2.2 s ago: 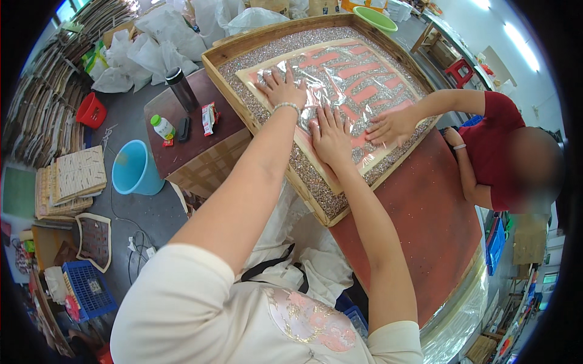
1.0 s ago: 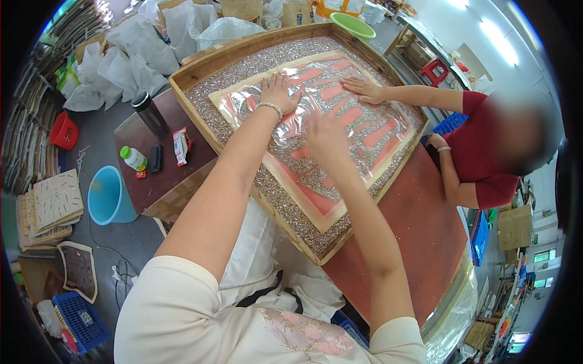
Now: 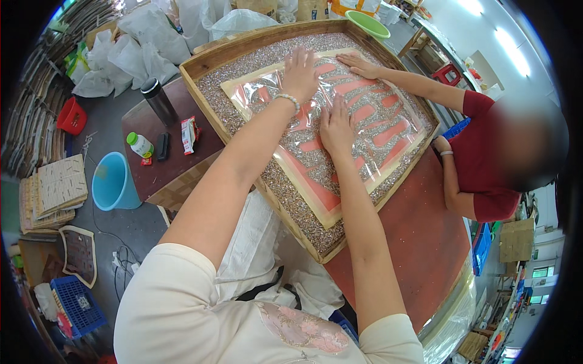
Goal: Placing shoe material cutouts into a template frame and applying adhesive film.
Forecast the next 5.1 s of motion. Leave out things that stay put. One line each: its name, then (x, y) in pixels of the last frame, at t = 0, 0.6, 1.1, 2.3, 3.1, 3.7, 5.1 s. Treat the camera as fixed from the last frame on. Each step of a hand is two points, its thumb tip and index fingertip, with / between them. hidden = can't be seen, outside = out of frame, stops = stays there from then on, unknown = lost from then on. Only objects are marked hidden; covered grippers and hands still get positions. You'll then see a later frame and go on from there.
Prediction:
right hand: (324, 109)/(338, 96) (324, 120)/(338, 108) (329, 119)/(343, 106) (285, 147)/(289, 125) (293, 147)/(294, 126) (320, 157)/(333, 134) (322, 123)/(337, 108)

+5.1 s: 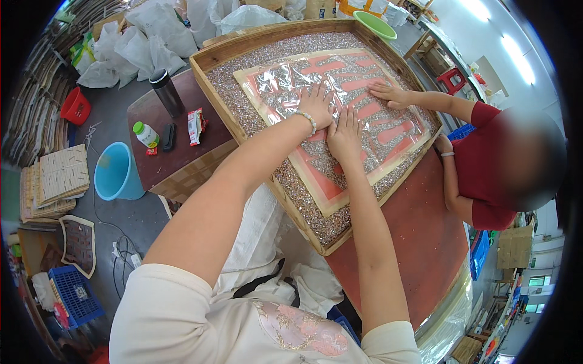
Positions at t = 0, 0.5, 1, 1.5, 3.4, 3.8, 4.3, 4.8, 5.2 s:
left hand: (333, 106)/(331, 88) (335, 98)/(334, 81) (336, 92)/(329, 73) (316, 73)/(311, 56) (254, 60)/(245, 55) (251, 57)/(237, 52) (254, 62)/(244, 57) (262, 63)/(249, 58) (255, 61)/(245, 56)

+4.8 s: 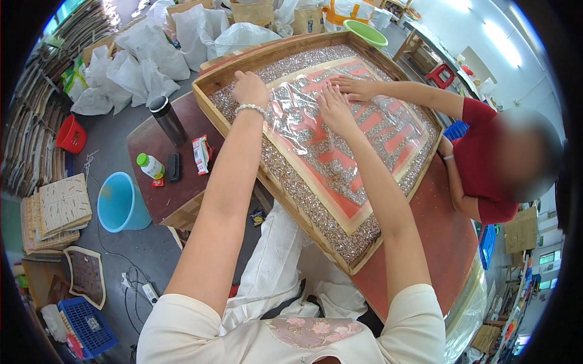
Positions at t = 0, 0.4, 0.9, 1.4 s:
left hand: (266, 85)/(252, 80) (259, 83)/(248, 79) (259, 78)/(250, 71) (263, 68)/(243, 61)
right hand: (323, 99)/(330, 87) (413, 118)/(433, 120) (384, 118)/(405, 111) (361, 145)/(381, 137)

